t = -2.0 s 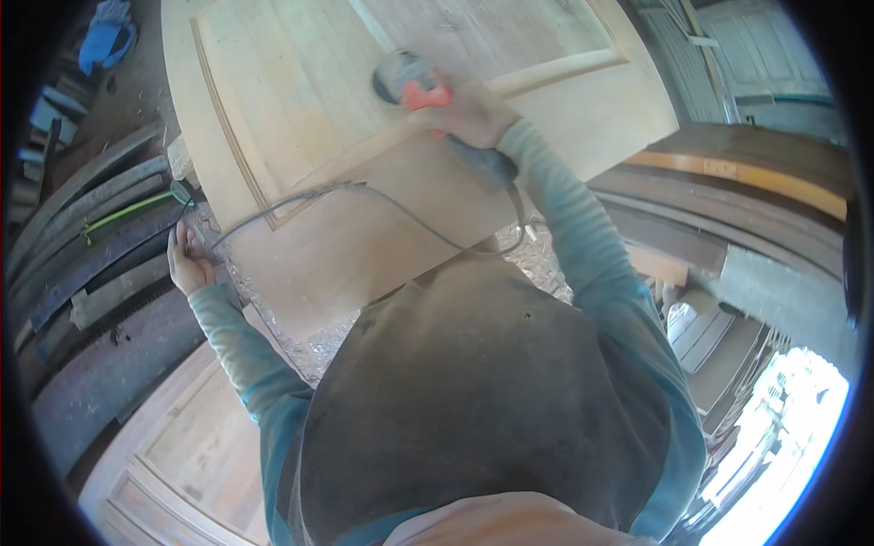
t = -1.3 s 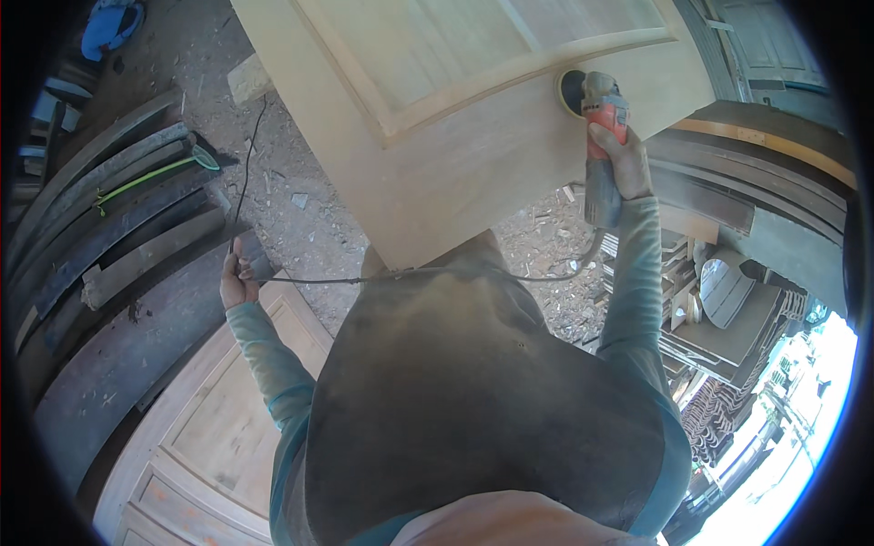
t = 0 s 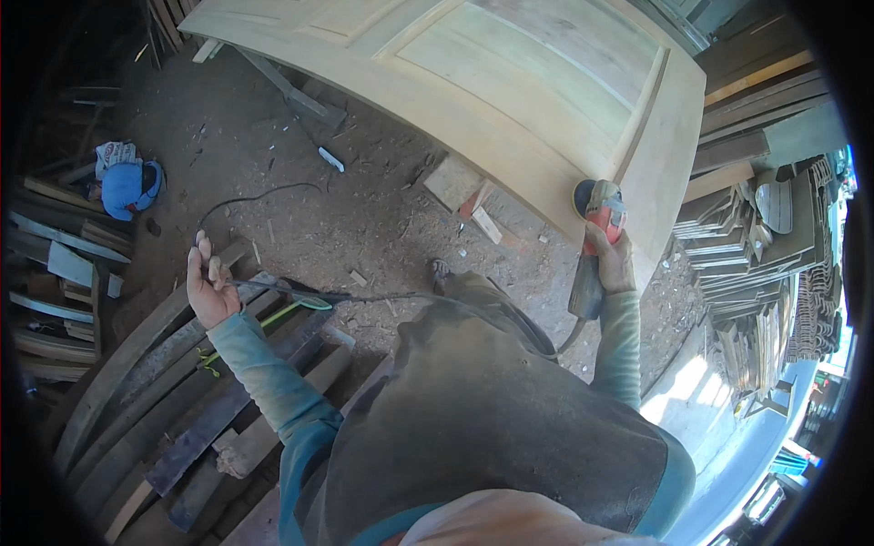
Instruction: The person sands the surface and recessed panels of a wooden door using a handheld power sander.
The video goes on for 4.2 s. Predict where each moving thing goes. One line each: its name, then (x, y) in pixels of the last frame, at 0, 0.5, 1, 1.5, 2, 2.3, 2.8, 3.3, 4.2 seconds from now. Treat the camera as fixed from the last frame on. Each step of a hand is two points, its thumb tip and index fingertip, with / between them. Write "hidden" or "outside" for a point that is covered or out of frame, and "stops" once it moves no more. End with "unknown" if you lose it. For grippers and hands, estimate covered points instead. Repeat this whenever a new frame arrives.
red and grey power sander: (602, 222) (487, 146) (371, 80) (364, 63) (399, 57) (395, 34) (434, 6) outside outside
black power cord: (376, 298) (267, 233) (239, 157) (254, 131) (348, 145) (366, 114) (399, 91) (443, 66) (469, 20)
left hand: (193, 251)/(201, 232) (138, 181)/(147, 167) (155, 94)/(165, 86) (206, 89)/(208, 88) (343, 72)/(363, 78) (396, 31)/(409, 41) (433, 2)/(444, 6) outside outside
right hand: (592, 226)/(594, 225) (468, 147)/(484, 155) (350, 85)/(379, 97) (346, 65)/(373, 73) (375, 67)/(405, 65) (382, 50)/(403, 46) (425, 20)/(439, 21) outside outside

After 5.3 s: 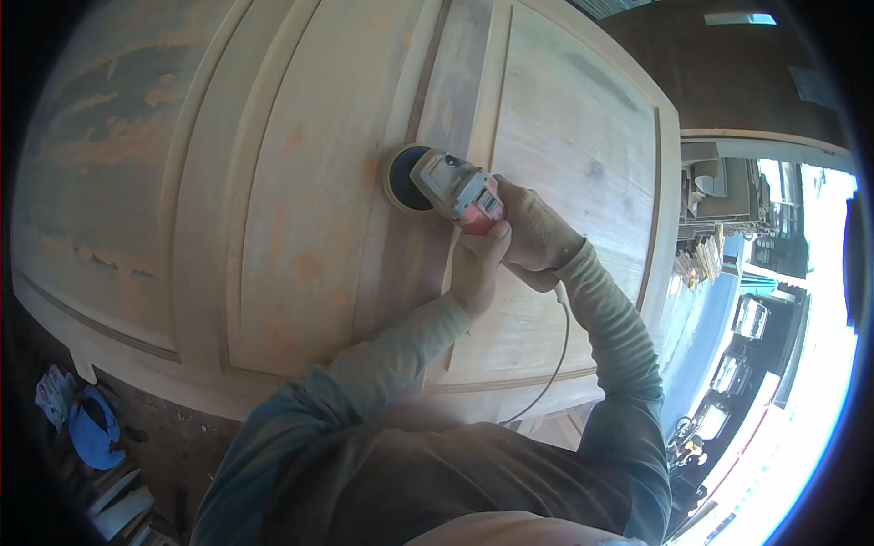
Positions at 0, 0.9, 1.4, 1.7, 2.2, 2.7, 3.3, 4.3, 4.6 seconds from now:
red and grey power sander: (471, 202) (452, 260) (429, 378) (441, 375) (421, 392) (453, 384) (434, 366) (465, 273) (421, 406)
black power cord: (557, 366) (528, 413) (495, 446) (489, 450) hidden hidden (514, 430) (511, 424) (480, 451)
left hand: (506, 207)/(508, 195) (474, 295)/(478, 277) (456, 394)/(464, 380) (462, 391)/(469, 371) (452, 408)/(461, 365) (483, 404)/(485, 362) (460, 387)/(467, 351) (477, 307)/(485, 277) (436, 428)/(451, 404)
right hand: (478, 228)/(478, 184) (449, 309)/(451, 274) (437, 392)/(436, 356) (444, 397)/(446, 363) (432, 406)/(431, 361) (459, 401)/(448, 348) (444, 385)/(445, 343) (453, 319)/(457, 279) (420, 434)/(445, 404)

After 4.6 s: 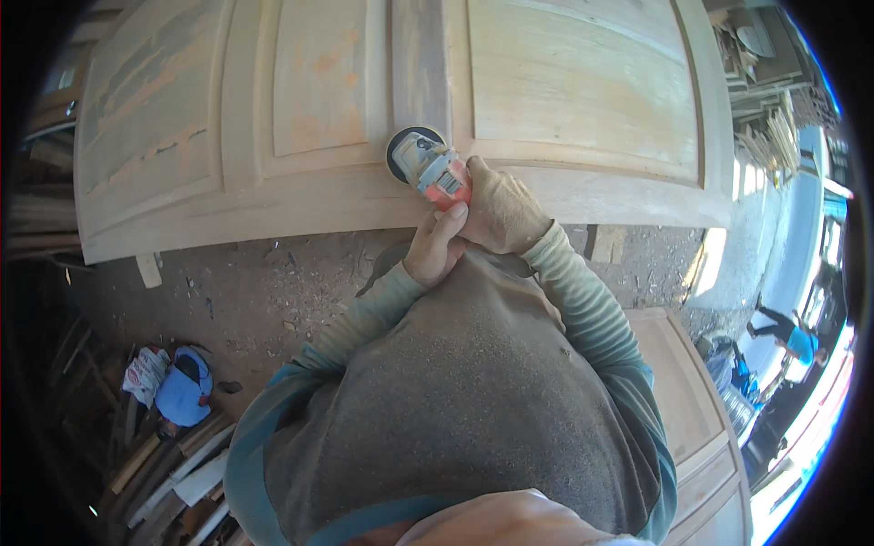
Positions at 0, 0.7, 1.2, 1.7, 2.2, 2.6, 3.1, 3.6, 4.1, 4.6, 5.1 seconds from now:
red and grey power sander: (442, 179) (494, 215) (603, 238) (697, 244) (677, 242) (729, 237) (598, 233) (340, 177) (284, 162) (344, 154) (359, 144)
black power cord: (533, 254) (464, 341) (533, 332) (600, 307) (642, 327) (658, 302) (588, 307) (429, 309) (373, 311) (327, 312) (332, 306)
left hand: (460, 199)/(482, 182) (500, 235)/(519, 235) (452, 151)/(455, 129) (434, 121)/(427, 101) (407, 120)/(401, 102) (414, 119)/(404, 98) (531, 250)/(524, 235) (362, 203)/(380, 170) (298, 183)/(315, 161) (345, 183)/(373, 178) (350, 176)/(377, 169)
right hand: (446, 214)/(475, 183) (480, 242)/(513, 241) (576, 263)/(588, 254) (681, 246)/(679, 251) (670, 259)/(674, 253) (721, 244)/(718, 245) (587, 261)/(604, 241) (342, 217)/(365, 175) (290, 199)/(319, 167) (321, 186)/(369, 173) (327, 174)/(378, 161)

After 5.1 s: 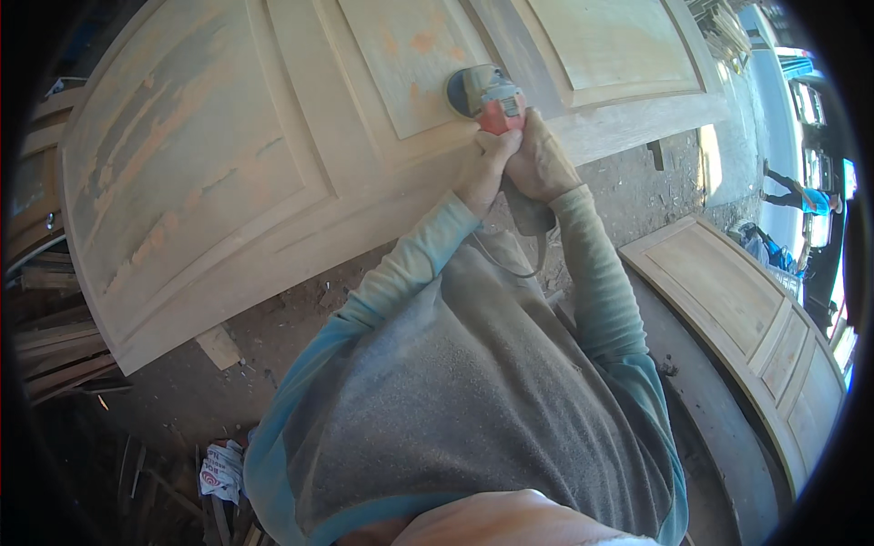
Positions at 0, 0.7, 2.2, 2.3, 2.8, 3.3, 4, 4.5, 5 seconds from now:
red and grey power sander: (498, 108) (497, 107) (475, 109) (463, 112) (487, 106) (440, 65) (419, 58) outside outside
black power cord: (516, 273) (514, 277) (502, 270) (501, 273) (519, 271) (535, 208) (574, 149) (545, 102) (543, 90)
left hand: (506, 136)/(515, 130) (499, 132)/(511, 124) (476, 138)/(486, 140) (470, 140)/(479, 142) (509, 125)/(522, 122) (464, 84)/(476, 74) (446, 62)/(453, 50) outside outside
right hand: (481, 139)/(512, 123) (467, 136)/(505, 124) (460, 144)/(496, 129) (450, 152)/(485, 133) (476, 137)/(509, 117) (445, 105)/(468, 71) (438, 86)/(442, 53) outside outside

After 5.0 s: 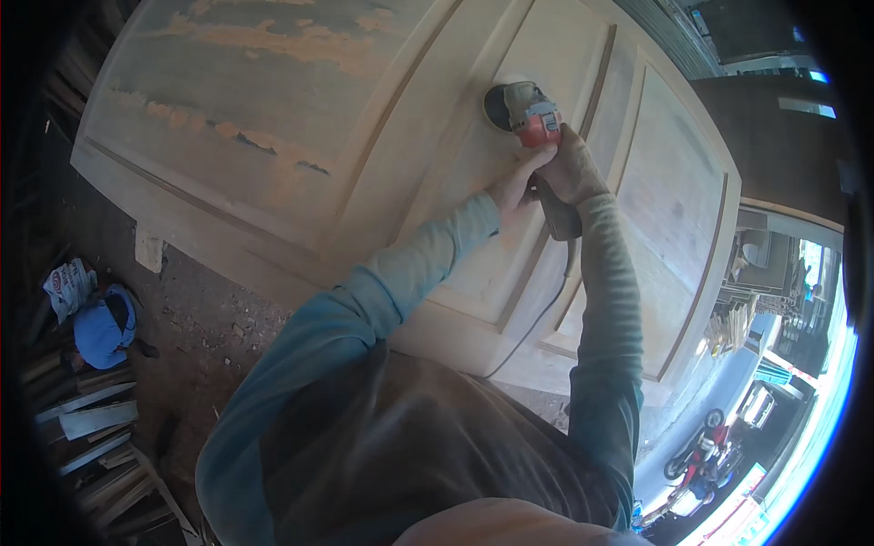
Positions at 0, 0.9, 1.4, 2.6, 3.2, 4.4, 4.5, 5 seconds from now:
red and grey power sander: (537, 121) (544, 172) (546, 207) (562, 225) (528, 271) (546, 204) (562, 177) (578, 150)
black power cord: (535, 322) (545, 343) (556, 360) (560, 372) (572, 383) (591, 346) (584, 338) (586, 330)
left hand: (547, 155)/(553, 148) (555, 210)/(559, 203) (568, 222)/(570, 201) (577, 270)/(579, 252) (548, 293)/(557, 271) (569, 212)/(571, 204) (582, 205)/(583, 195) (597, 175)/(598, 174)
right hand: (522, 151)/(543, 143) (524, 205)/(542, 185) (535, 230)/(551, 206) (546, 268)/(551, 233) (526, 306)/(535, 263) (547, 235)/(554, 198) (558, 214)/(565, 179) (569, 186)/(576, 161)

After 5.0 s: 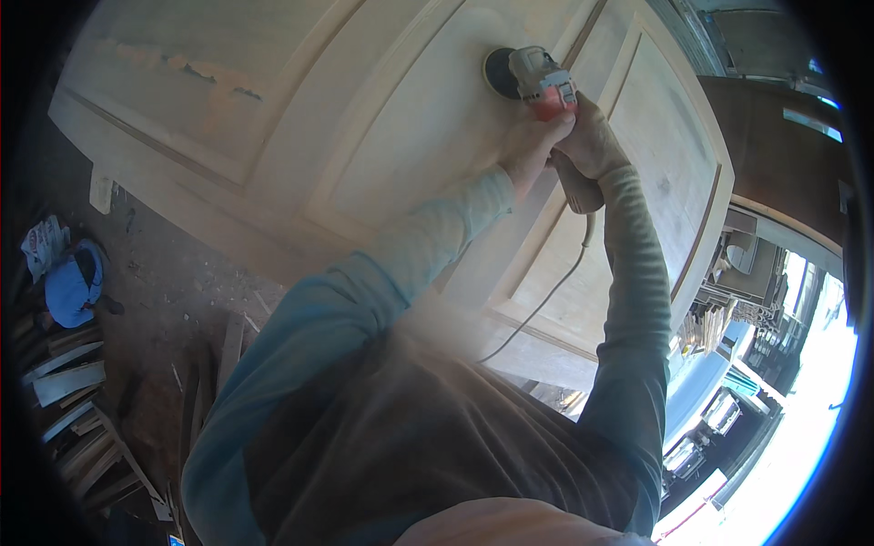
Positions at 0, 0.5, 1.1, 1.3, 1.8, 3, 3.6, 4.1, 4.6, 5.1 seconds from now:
red and grey power sander: (550, 93) (549, 109) (533, 123) (484, 198) (426, 214) outside outside outside (518, 28) outside
black power cord: (546, 300) (550, 314) (545, 319) (546, 353) (522, 360) (509, 217) (498, 212) (548, 193) (522, 229) (523, 167)
left hand: (570, 119)/(573, 123) (566, 141)/(571, 142) (553, 153)/(560, 150) (510, 215)/(519, 191) (449, 229)/(472, 211) outside outside outside (527, 36)/(543, 54) outside
right hand: (537, 130)/(549, 107) (534, 147)/(549, 123) (519, 165)/(535, 135) (484, 237)/(496, 186) (443, 254)/(458, 212) outside outside outside (501, 51)/(522, 49) outside

